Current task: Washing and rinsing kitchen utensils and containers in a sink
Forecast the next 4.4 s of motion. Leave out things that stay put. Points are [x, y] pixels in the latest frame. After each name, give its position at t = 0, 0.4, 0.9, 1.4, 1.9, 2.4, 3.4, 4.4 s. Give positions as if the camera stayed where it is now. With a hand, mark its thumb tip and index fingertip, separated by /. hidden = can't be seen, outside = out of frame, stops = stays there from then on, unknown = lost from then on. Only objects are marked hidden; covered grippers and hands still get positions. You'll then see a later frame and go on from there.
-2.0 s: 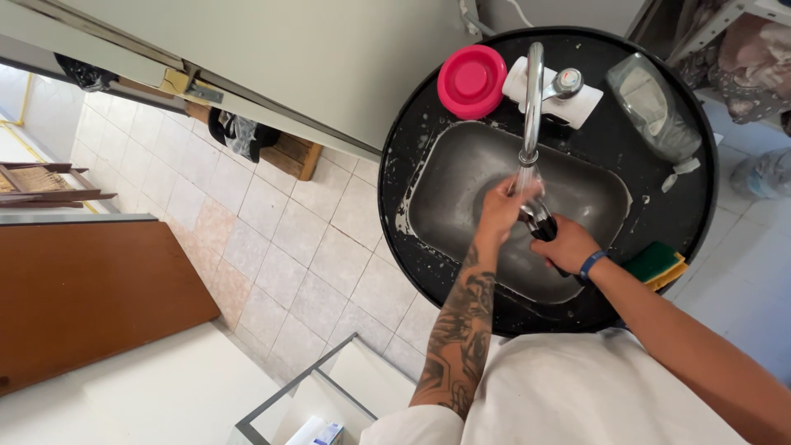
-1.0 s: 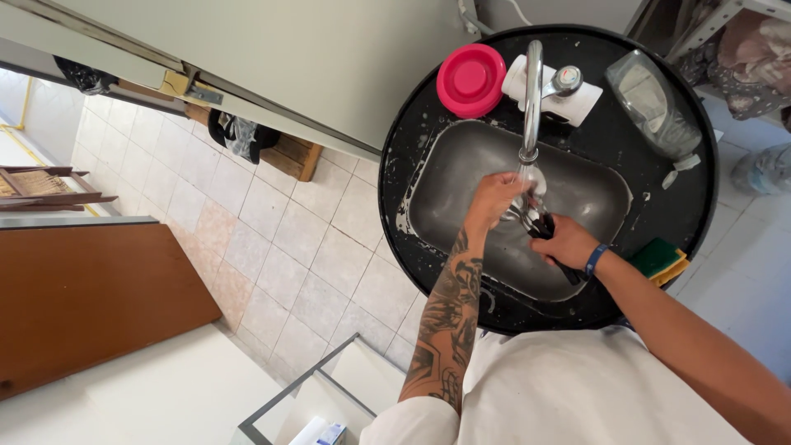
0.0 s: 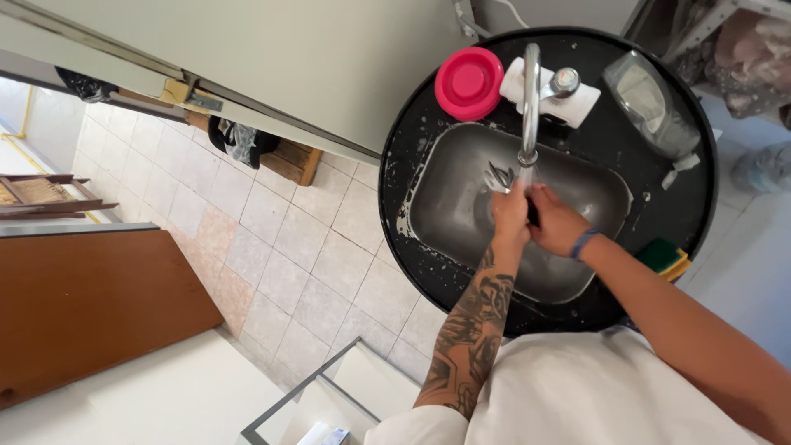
bunch of black-handled metal cutlery: [519, 197] [515, 176] [532, 222] [516, 221] [523, 207] [510, 202] [492, 219] [503, 246]
left hand: [536, 169]/[515, 175] [546, 158]/[542, 161] [551, 210]/[546, 234] [539, 226]/[528, 228] [543, 216]/[536, 214] [506, 218]/[494, 206] [509, 237]/[502, 229] [455, 242]/[432, 225]
right hand: [523, 227]/[523, 188] [553, 184]/[538, 190] [554, 201]/[580, 207] [523, 172]/[525, 169] [515, 197]/[538, 149] [525, 132]/[517, 122] [484, 267]/[490, 217] [522, 268]/[520, 246]

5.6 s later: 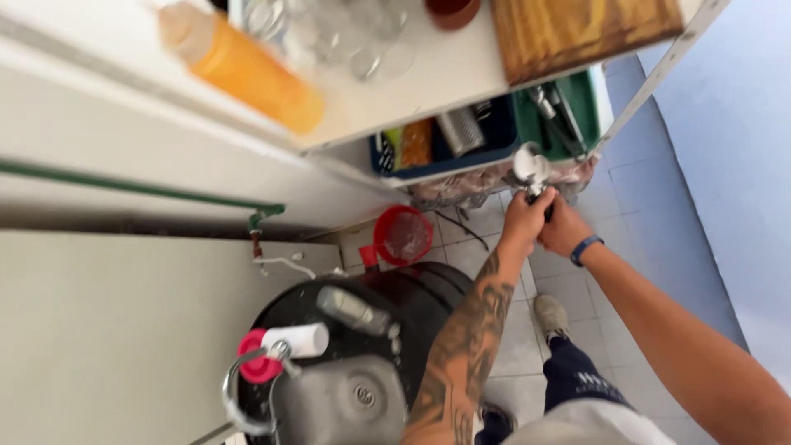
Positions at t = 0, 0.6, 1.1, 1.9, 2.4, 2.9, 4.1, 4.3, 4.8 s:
bunch of black-handled metal cutlery: [536, 183] [554, 116] hidden hidden hidden hidden hidden hidden hidden
green and yellow sponge: [443, 390] [443, 390] [443, 390] [443, 390] [443, 390] [443, 390] [266, 409] [254, 371] outside
left hand: [558, 187]/[542, 194] [557, 97]/[546, 97] [558, 119]/[558, 119] outside/[378, 426] outside outside outside outside outside
right hand: [535, 223]/[545, 204] [540, 122]/[552, 117] [575, 123]/[594, 134] [409, 377]/[401, 355] [350, 444]/[344, 404] [407, 410]/[409, 391] [271, 414]/[279, 407] [259, 377]/[262, 365] outside

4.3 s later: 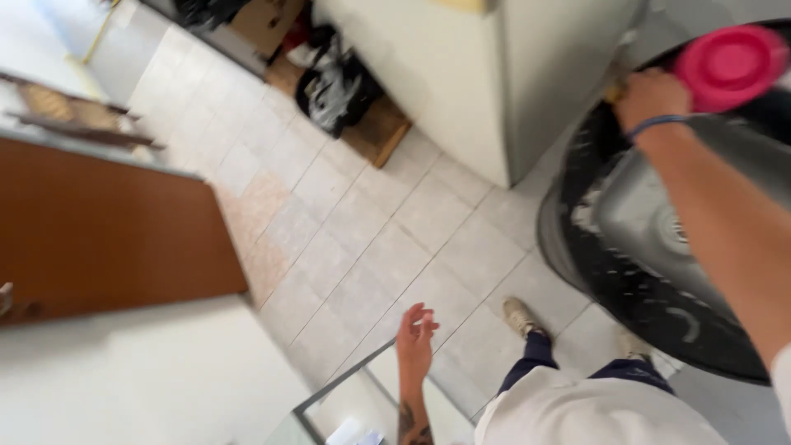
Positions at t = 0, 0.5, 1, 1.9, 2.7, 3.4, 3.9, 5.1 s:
green and yellow sponge: [617, 89] [583, 252] [782, 350] outside outside [619, 176] [638, 171] [658, 273]
left hand: [428, 317]/[426, 308] [465, 315]/[460, 304] [533, 314]/[528, 304] [708, 282]/[693, 270] [658, 281]/[654, 273] [618, 286]/[614, 276] [639, 289]/[619, 260] [644, 302]/[621, 269]
right hand: [625, 99]/[633, 92] [594, 256]/[593, 253] [768, 342]/[773, 341] outside outside [613, 189]/[619, 180] [634, 182]/[637, 173] [652, 274]/[644, 268]

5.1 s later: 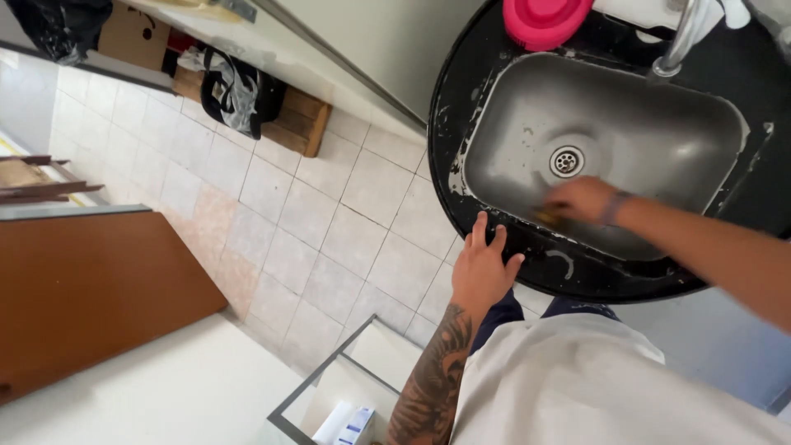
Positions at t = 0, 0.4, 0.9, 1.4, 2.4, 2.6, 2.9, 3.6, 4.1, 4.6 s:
green and yellow sponge: [552, 213] [529, 183] [658, 119] [662, 121] [672, 126] [716, 59] [716, 59] hidden hidden hidden
left hand: [522, 255]/[503, 226] [526, 262]/[503, 226] [532, 255]/[504, 222] [528, 257]/[500, 225] [520, 254]/[497, 228] [519, 253]/[499, 230] [540, 250]/[546, 226] [514, 327]/[513, 299] [339, 372]/[345, 359] [253, 322]/[244, 316]
right hand: [553, 212]/[547, 207] [534, 181]/[529, 176] [663, 130]/[665, 136] [556, 113]/[556, 111] [656, 126]/[673, 141] [673, 107]/[690, 108] [714, 211]/[700, 185] [641, 280]/[624, 267] [420, 310]/[422, 290] [273, 250]/[269, 254]

